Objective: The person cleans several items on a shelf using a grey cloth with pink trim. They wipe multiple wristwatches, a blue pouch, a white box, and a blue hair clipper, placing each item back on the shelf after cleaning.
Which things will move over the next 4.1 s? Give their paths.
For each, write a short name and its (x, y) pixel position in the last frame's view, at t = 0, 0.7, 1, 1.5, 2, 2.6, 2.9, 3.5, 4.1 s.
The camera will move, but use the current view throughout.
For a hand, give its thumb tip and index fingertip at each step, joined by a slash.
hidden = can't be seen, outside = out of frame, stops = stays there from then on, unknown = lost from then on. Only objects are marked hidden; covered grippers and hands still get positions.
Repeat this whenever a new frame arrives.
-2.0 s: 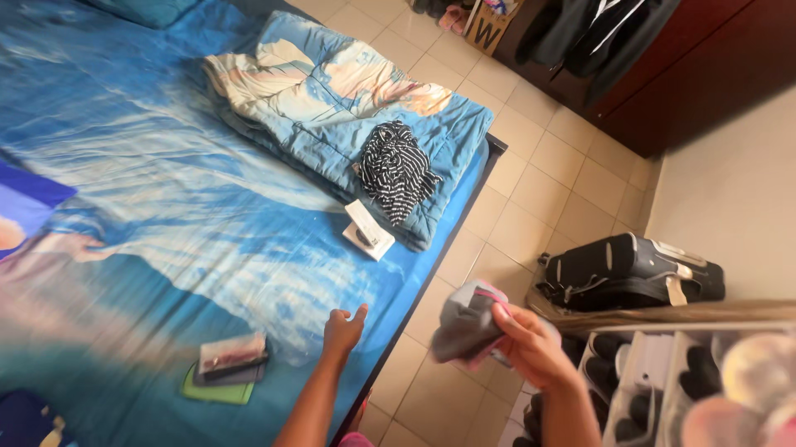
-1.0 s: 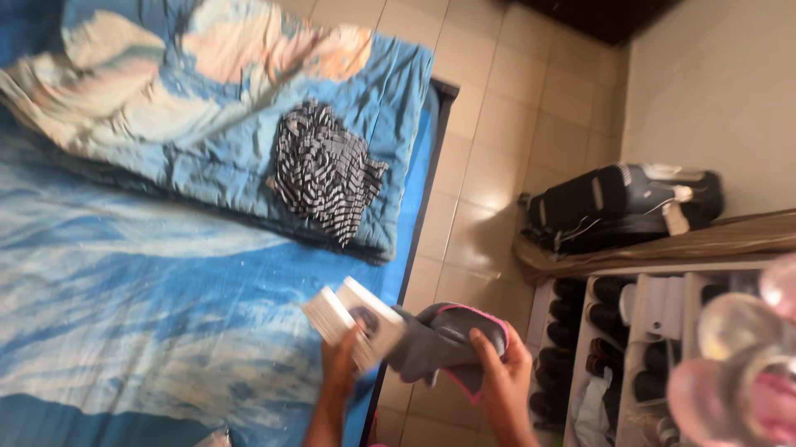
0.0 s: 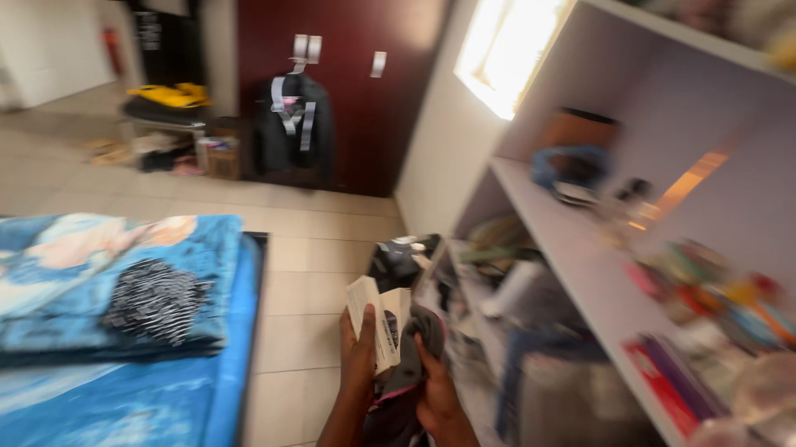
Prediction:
grey cloth with pink trim: (408, 379) outside (490, 394) (489, 420) (454, 420) (451, 400) (450, 417) (467, 375) (450, 432)
pair of white smartwatch boxes: (379, 323) (520, 400) (504, 380) (480, 351) (478, 325) (471, 319) (448, 316) (405, 340) (432, 349)
left hand: (371, 310)/(372, 306) (498, 391)/(512, 388) (467, 385)/(478, 378) (461, 331)/(464, 332) (452, 336)/(476, 317) (435, 340)/(461, 334) (442, 332)/(447, 324) (414, 352)/(424, 342) (425, 323)/(431, 334)
right hand: (421, 339)/(405, 330) (492, 443)/(493, 424) (493, 374)/(510, 354) (505, 403)/(500, 405) (477, 394)/(469, 394) (489, 344)/(489, 338) (459, 360)/(466, 359) (430, 359)/(443, 339) (474, 390)/(476, 387)

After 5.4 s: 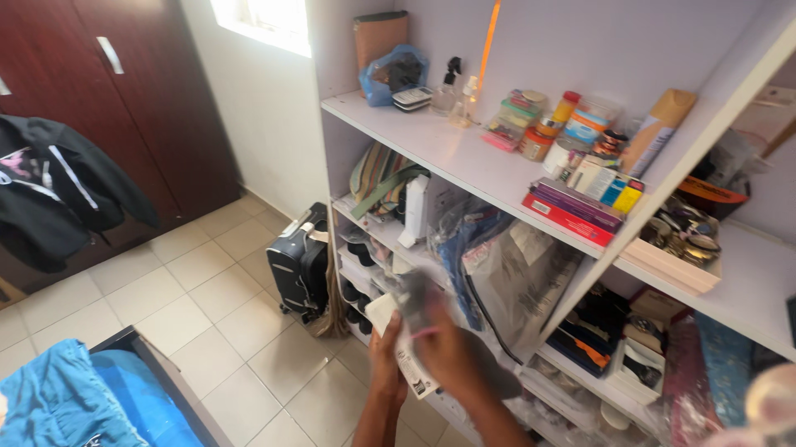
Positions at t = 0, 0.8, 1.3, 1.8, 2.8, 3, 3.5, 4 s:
grey cloth with pink trim: (445, 329) (448, 381) (403, 372) (450, 370) outside outside outside outside
pair of white smartwatch boxes: (400, 345) (397, 344) (371, 319) (412, 301) outside outside outside outside
left hand: (390, 320)/(396, 313) (374, 320)/(376, 332) (352, 301)/(334, 291) (395, 294)/(376, 294) outside/(743, 190) outside outside outside
right hand: (424, 324)/(441, 306) (433, 343)/(448, 321) (415, 379)/(407, 329) (467, 326)/(462, 319) outside outside outside outside

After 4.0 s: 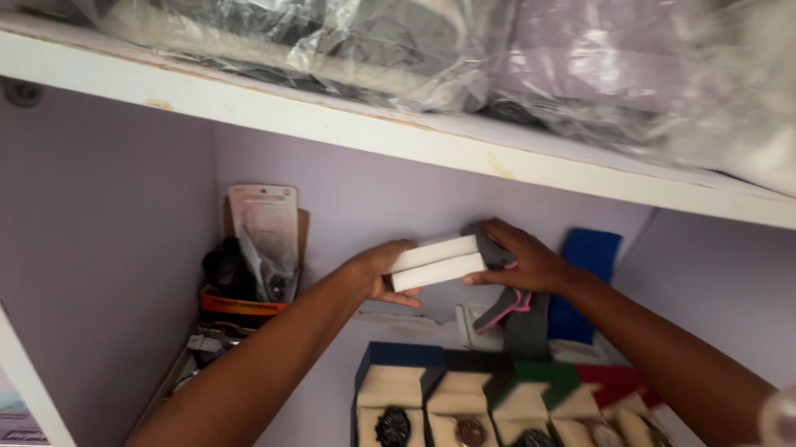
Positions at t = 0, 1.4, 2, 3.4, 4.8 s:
grey cloth with pink trim: (516, 304) (508, 325) (497, 328) (365, 305) hidden
pair of white smartwatch boxes: (435, 262) (426, 307) (430, 320) (440, 323) hidden
left hand: (418, 238)/(420, 263) (392, 322)/(402, 299) (413, 340)/(409, 292) (280, 354)/(291, 326) outside
right hand: (470, 285)/(469, 232) (455, 331)/(443, 298) (464, 332)/(456, 297) (304, 325)/(297, 298) unknown

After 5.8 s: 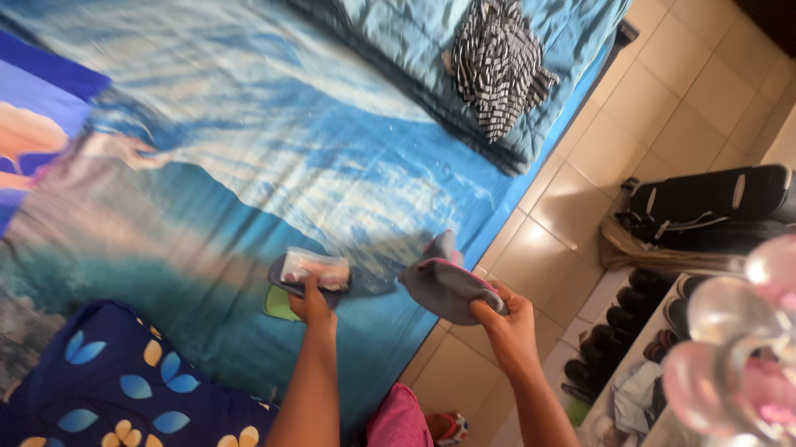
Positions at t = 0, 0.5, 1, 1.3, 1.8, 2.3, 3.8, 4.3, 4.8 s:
grey cloth with pink trim: (445, 283) (405, 351) (548, 401) outside outside outside outside hidden hidden
blue rounded case: (305, 286) (408, 335) outside outside outside outside hidden hidden outside
slim dark blue box with clear packet: (315, 271) (421, 355) outside outside outside outside hidden hidden hidden
left hand: (314, 271)/(296, 269) (399, 326)/(402, 296) (570, 391)/(561, 360) outside outside outside unknown
right hand: (477, 304)/(471, 294) (405, 367)/(412, 319) (598, 345)/(572, 349) outside outside outside unknown

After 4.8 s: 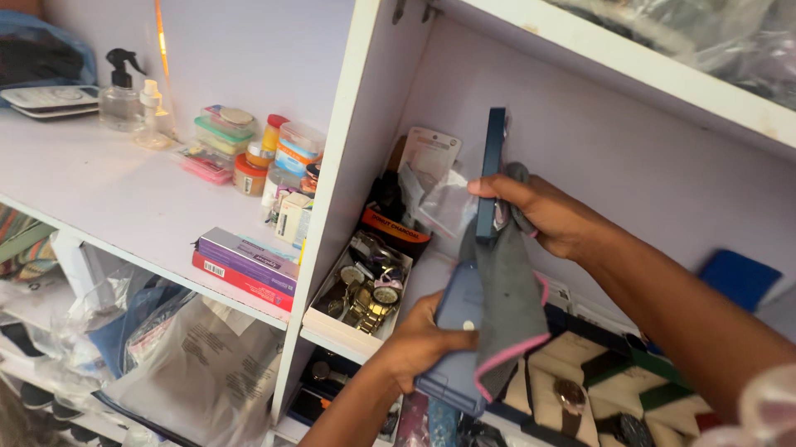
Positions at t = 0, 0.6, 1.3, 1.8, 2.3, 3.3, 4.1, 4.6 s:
grey cloth with pink trim: (507, 298) (475, 298) (437, 324) (383, 326) (433, 353) (420, 354) (362, 356) outside
blue rounded case: (458, 341) (427, 336) (366, 339) (267, 353) (390, 318) (381, 320) (290, 409) (67, 378)
slim dark blue box with clear packet: (488, 176) (488, 176) (486, 222) (495, 217) (453, 266) (455, 267) (429, 282) (385, 307)
left hand: (481, 339)/(478, 299) (449, 288)/(457, 285) (394, 361)/(382, 331) (298, 367)/(283, 357) (419, 330)/(409, 299) (412, 324)/(403, 307) (284, 355)/(316, 345) (50, 410)/(117, 377)
right hand: (473, 186)/(478, 203) (491, 176)/(470, 193) (488, 234)/(463, 225) (501, 219)/(471, 215) (452, 295)/(455, 257) (475, 278)/(457, 260) (409, 309)/(418, 284) outside/(68, 443)

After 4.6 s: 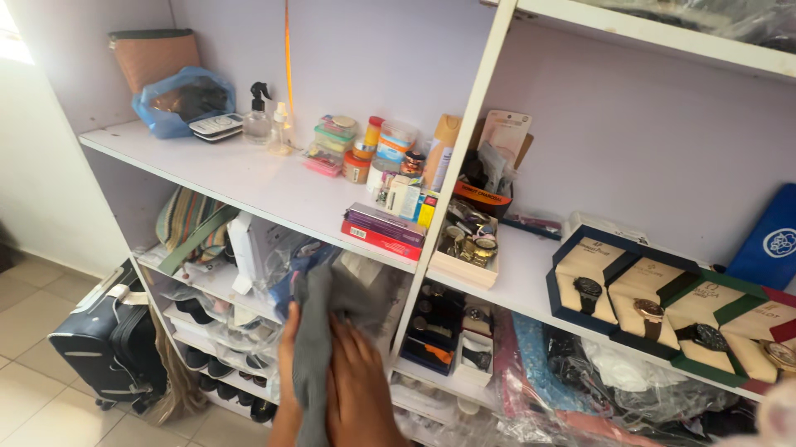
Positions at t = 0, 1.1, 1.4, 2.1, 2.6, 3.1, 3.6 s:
grey cloth with pink trim: (321, 335) (404, 366) (328, 347) (258, 418) outside outside outside
blue rounded case: (296, 298) (354, 348) (306, 309) (234, 427) outside outside outside
left hand: (295, 315)/(319, 300) (319, 309)/(361, 298) (291, 317)/(338, 298) (223, 446)/(242, 403) outside outside outside
right hand: (325, 361)/(328, 319) (369, 360)/(379, 311) (301, 381)/(305, 339) (250, 414)/(225, 398) outside outside outside

